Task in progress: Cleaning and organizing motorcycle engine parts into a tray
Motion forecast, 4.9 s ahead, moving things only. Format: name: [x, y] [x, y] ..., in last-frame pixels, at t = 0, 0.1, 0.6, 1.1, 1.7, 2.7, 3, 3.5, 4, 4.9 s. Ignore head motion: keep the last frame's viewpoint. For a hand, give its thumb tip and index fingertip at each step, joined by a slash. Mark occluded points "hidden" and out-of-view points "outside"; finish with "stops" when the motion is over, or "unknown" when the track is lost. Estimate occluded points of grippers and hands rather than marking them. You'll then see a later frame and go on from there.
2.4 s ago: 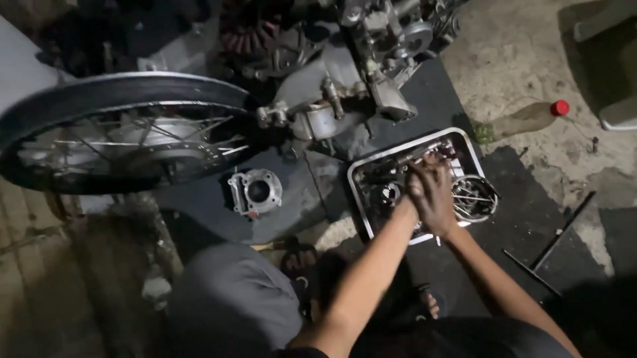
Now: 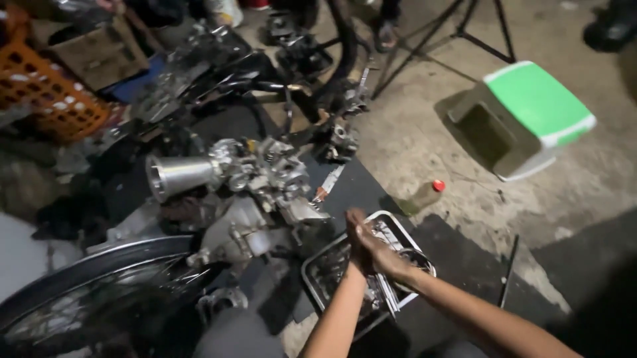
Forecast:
left hand: [364, 216]/[381, 205] [364, 210]/[380, 200] [391, 239]/[388, 239] [348, 224]/[355, 230] [331, 238]/[346, 243] [367, 219]/[377, 226] [384, 224]/[382, 223] [375, 209]/[381, 224] [369, 200]/[373, 213] [341, 192]/[358, 197]
right hand: [356, 226]/[351, 216] [353, 231]/[345, 216] [345, 215]/[349, 222] [351, 220]/[345, 206] [355, 276]/[349, 269] [366, 239]/[357, 227] [368, 231]/[364, 222] [357, 244]/[361, 244] [356, 235]/[356, 230] [375, 127]/[364, 135]

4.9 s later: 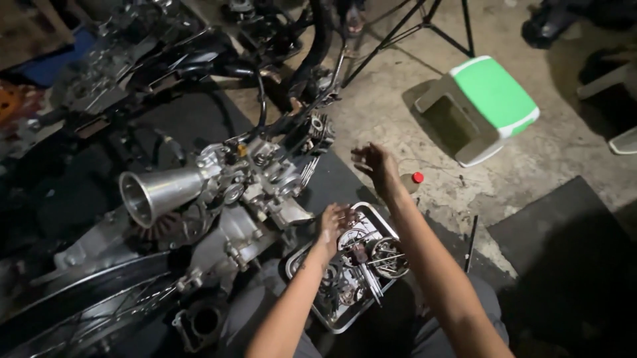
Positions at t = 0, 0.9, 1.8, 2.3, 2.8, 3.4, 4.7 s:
dark greasy rag: hidden [383, 63] [373, 209] [366, 228] [392, 181] [388, 206] [374, 217]
left hand: [334, 202]/[349, 206] [355, 199]/[354, 196] [378, 200]/[379, 190] [351, 181]/[356, 182] [400, 235]/[388, 201] [419, 237]/[418, 223] [377, 204]/[373, 198]
right hand: [372, 141]/[360, 147] [397, 56]/[386, 54] [399, 207]/[397, 192] [357, 229]/[354, 207] [417, 186]/[412, 181] [390, 211]/[392, 209] [435, 197]/[389, 161]

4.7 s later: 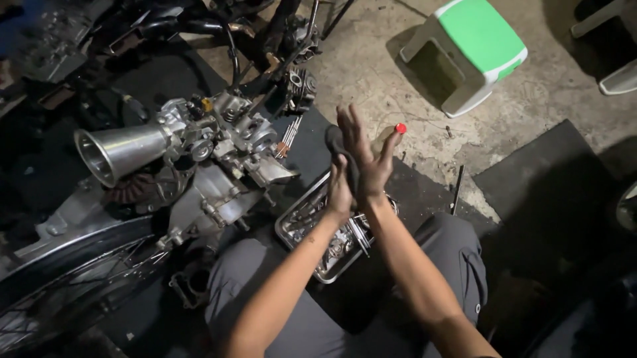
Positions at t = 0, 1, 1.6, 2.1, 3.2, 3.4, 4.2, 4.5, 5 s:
dark greasy rag: [343, 159] [344, 138] [344, 134] [361, 178] [336, 174] [335, 174] [343, 165] [345, 170] [334, 171]
left hand: [345, 145]/[345, 144] [355, 166]/[364, 164] [343, 144]/[340, 139] [352, 161]/[361, 158] [333, 148]/[335, 153] [338, 153]/[344, 163] [335, 161]/[328, 146] [325, 159]/[330, 144] [319, 145]/[330, 148]
right hand: [399, 130]/[352, 99] [372, 114]/[351, 94] [343, 141]/[346, 129] [353, 113]/[370, 94] [333, 175]/[331, 151] [333, 184]/[332, 164] [322, 172]/[327, 139] [313, 184]/[324, 148] [364, 163]/[347, 145]

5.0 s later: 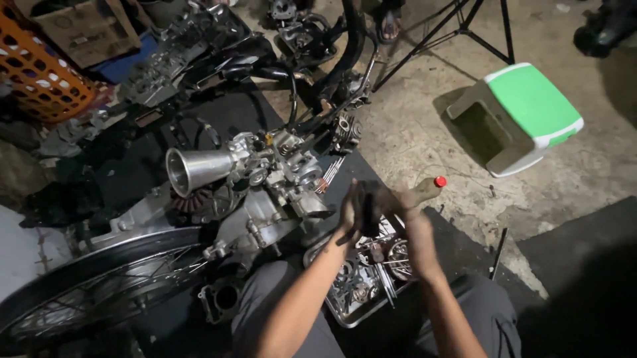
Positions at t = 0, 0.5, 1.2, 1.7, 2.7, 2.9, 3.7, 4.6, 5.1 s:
dark greasy rag: [370, 209] [382, 198] [385, 209] [377, 212] [382, 212] [381, 217] [356, 203] [387, 182] [379, 180]
left hand: [360, 182]/[369, 186] [374, 189]/[375, 192] [374, 183]/[384, 193] [374, 189]/[382, 198] [399, 193]/[396, 167] [385, 181]/[382, 159] [367, 213]/[365, 213] [357, 181]/[386, 177] [344, 177]/[369, 163]
right hand: [408, 207]/[392, 188] [375, 195]/[377, 170] [446, 184]/[434, 153] [401, 185]/[393, 162] [393, 204]/[379, 205] [391, 206]/[378, 209] [357, 194]/[352, 180] [384, 175]/[387, 164] [375, 181]/[373, 187]

